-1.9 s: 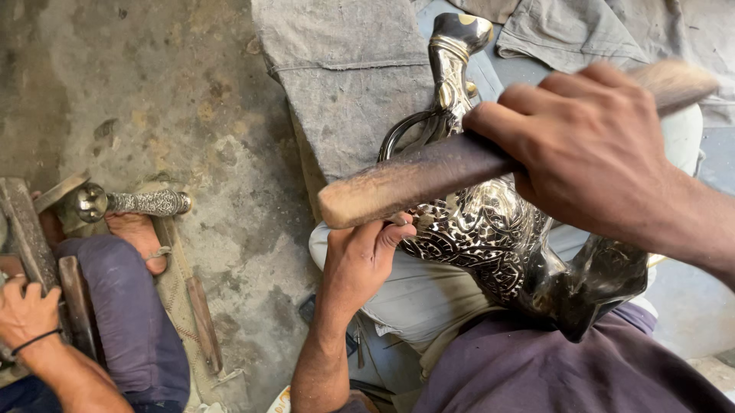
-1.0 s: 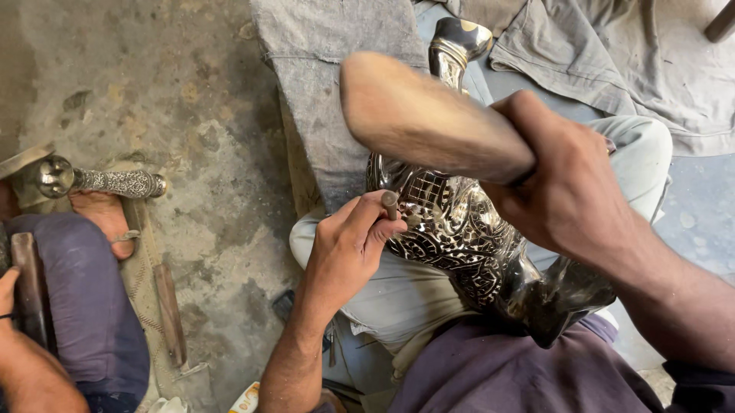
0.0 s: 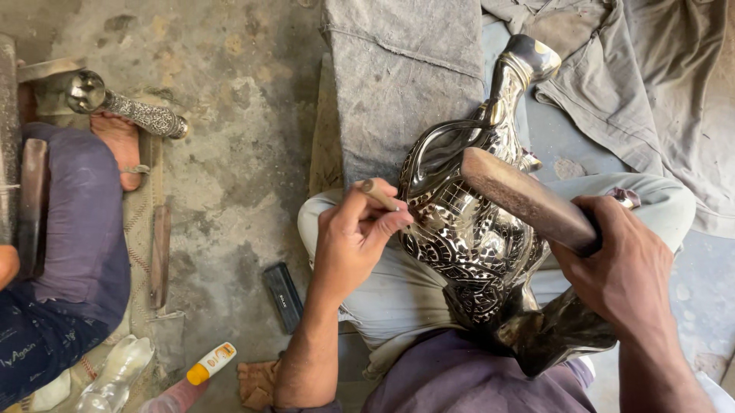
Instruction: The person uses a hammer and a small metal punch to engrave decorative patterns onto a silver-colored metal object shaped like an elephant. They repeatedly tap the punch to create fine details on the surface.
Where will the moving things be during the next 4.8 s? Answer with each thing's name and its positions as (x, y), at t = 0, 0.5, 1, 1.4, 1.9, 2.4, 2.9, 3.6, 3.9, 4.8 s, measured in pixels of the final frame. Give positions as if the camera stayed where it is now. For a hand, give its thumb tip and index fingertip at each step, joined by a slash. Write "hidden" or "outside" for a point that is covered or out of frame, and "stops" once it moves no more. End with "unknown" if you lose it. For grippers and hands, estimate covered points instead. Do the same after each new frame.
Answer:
wooden mallet stick: (557, 220) (588, 194) (575, 169) (534, 180) (545, 176) (541, 184) (537, 183) (538, 167) (564, 189) (535, 161)
small metal punch: (388, 204) (413, 203) (420, 210) (423, 209) (419, 211) (420, 215) (422, 211) (424, 206) (432, 211) (418, 204)
left hand: (406, 215)/(393, 194) (427, 223)/(418, 204) (433, 223)/(416, 210) (436, 228)/(423, 213) (434, 225)/(420, 210) (436, 229)/(421, 213) (436, 226)/(422, 212) (440, 226)/(424, 212) (441, 228)/(427, 213) (434, 221)/(417, 207)
right hand: (552, 233)/(579, 209) (569, 239)/(594, 170) (562, 166)/(545, 119) (557, 185)/(546, 140) (547, 180)/(543, 129) (545, 191)/(537, 138) (543, 184)/(538, 141) (553, 190)/(546, 143) (566, 196)/(552, 151) (547, 192)/(554, 134)

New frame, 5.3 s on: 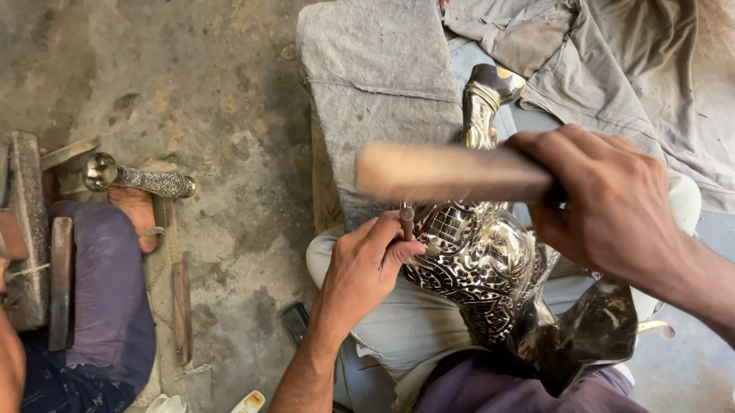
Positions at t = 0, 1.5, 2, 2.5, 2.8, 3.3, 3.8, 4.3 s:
wooden mallet stick: (517, 176) (561, 222) (564, 218) (657, 233) (640, 275) (632, 296) (629, 287) (691, 302)
small metal punch: (408, 224) (347, 239) (399, 236) (463, 279) (475, 300) (488, 314) stops
left hand: (422, 246)/(409, 229) (371, 247)/(357, 231) (413, 240)/(399, 217) (451, 294)/(464, 266) (460, 299)/(485, 293) (456, 288)/(495, 298) (456, 298)/(488, 302) (452, 291)/(486, 295)
right hand: (532, 192)/(522, 143) (571, 245)/(580, 205) (588, 219)/(595, 191) (605, 223)/(647, 207) (596, 238)/(629, 227) (592, 246)/(625, 238) (601, 241)/(634, 234) (594, 242)/(628, 248)

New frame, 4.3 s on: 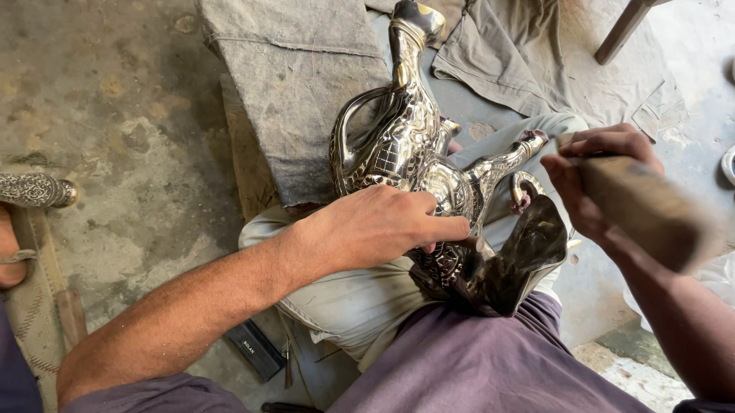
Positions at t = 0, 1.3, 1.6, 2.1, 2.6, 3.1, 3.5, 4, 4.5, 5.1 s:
wooden mallet stick: (620, 189) (629, 191) (634, 183) (606, 196) (560, 194) (560, 191) (607, 187) (569, 207) (559, 194) (602, 187)
left hand: (426, 232)/(461, 225) (429, 236)/(455, 229) (430, 237)/(456, 224) (427, 234)/(453, 224) (430, 241)/(452, 222) (428, 241)/(457, 225) (431, 240)/(449, 225) stops
right hand: (537, 162)/(565, 159) (545, 162)/(581, 141) (553, 156)/(590, 137) (538, 178)/(567, 158) (537, 162)/(572, 145) (534, 165)/(562, 146) (547, 163)/(573, 148) (534, 171)/(564, 149) (539, 159)/(570, 147) (531, 161)/(555, 144)

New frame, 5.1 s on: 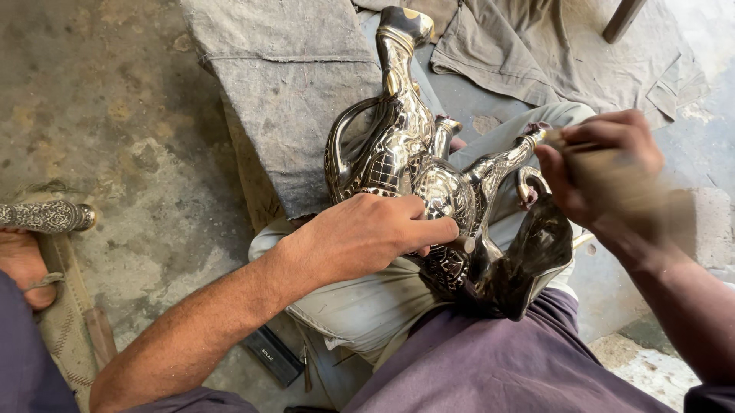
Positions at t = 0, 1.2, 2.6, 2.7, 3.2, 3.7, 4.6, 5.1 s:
wooden mallet stick: (612, 178) (564, 169) (473, 234) (462, 233) (505, 229) (477, 231) (484, 226) (471, 232)
small metal punch: (462, 243) (382, 216) (388, 221) (388, 221) (409, 214) (407, 222) (407, 220) hidden
left hand: (428, 247)/(444, 230) (387, 222)/(400, 218) (378, 219)/(408, 204) (374, 221)/(409, 204) (382, 220)/(416, 202) (384, 224)/(409, 212) stops
right hand: (535, 154)/(559, 135) (556, 167)/(563, 142) (480, 303)/(511, 208) (476, 303)/(497, 211) (501, 302)/(560, 216) (484, 307)/(525, 219) (491, 304)/(523, 220) (487, 302)/(515, 215)

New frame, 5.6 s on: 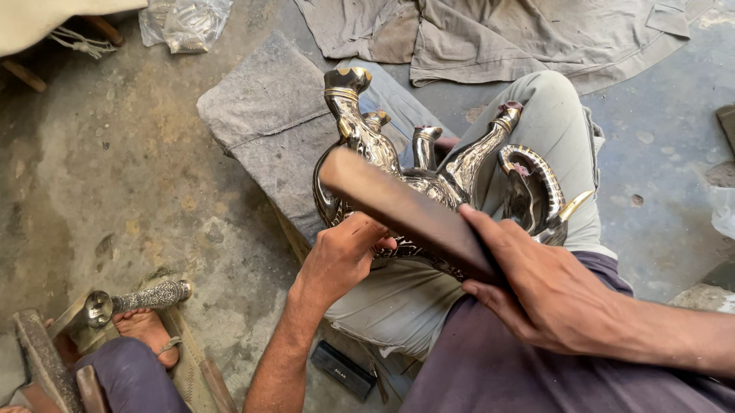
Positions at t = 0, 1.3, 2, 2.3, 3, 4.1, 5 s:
wooden mallet stick: (436, 229) (442, 235) (446, 238) (447, 230) (447, 240) (522, 234) (531, 166)
small metal punch: hidden hidden hidden hidden hidden (404, 224) (359, 226)
left hand: (377, 240)/(391, 226) (379, 240)/(392, 227) (380, 239)/(394, 222) (380, 241)/(397, 224) (384, 239)/(390, 222) (389, 236)/(393, 222) (367, 232)/(362, 222)
right hand: (473, 292)/(471, 205) (485, 294)/(475, 207) (486, 293)/(476, 208) (490, 289)/(482, 205) (493, 291)/(484, 208) (552, 278)/(544, 209) (558, 175)/(548, 139)

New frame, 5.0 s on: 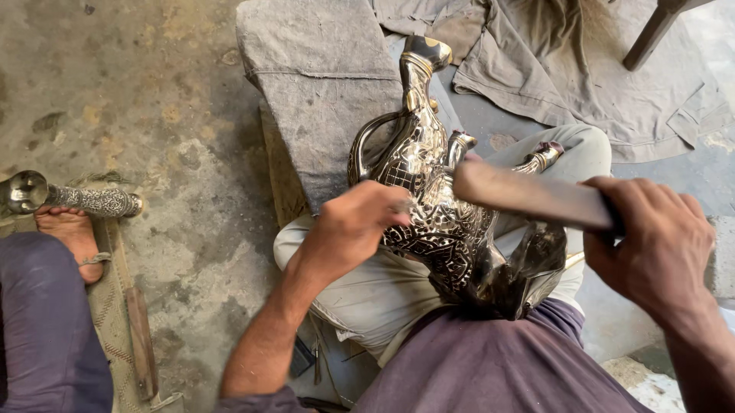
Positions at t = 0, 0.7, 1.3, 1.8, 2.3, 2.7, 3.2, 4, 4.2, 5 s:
wooden mallet stick: (574, 206) (436, 136) (436, 126) (449, 127) (463, 130) (450, 135) (517, 143) (571, 151) (563, 149) (549, 176)
small metal punch: (401, 206) (367, 223) (374, 222) (382, 228) (387, 225) (386, 218) (395, 217) (421, 208) (427, 208) (425, 213)
left hand: (406, 215)/(407, 203) (390, 225)/(378, 221) (393, 221)/(382, 220) (396, 224)/(387, 218) (400, 223)/(392, 215) (404, 220)/(393, 216) (403, 222)/(395, 213) (405, 218)/(426, 192) (404, 220)/(430, 193) (400, 223)/(433, 197)
right hand: (596, 223)/(603, 188) (465, 137)/(440, 90) (418, 130)/(391, 106) (437, 133)/(413, 110) (459, 128)/(429, 104) (487, 130)/(456, 102) (527, 133)/(509, 109) (580, 155)/(580, 128) (558, 167)/(565, 128) (554, 177)/(551, 143)

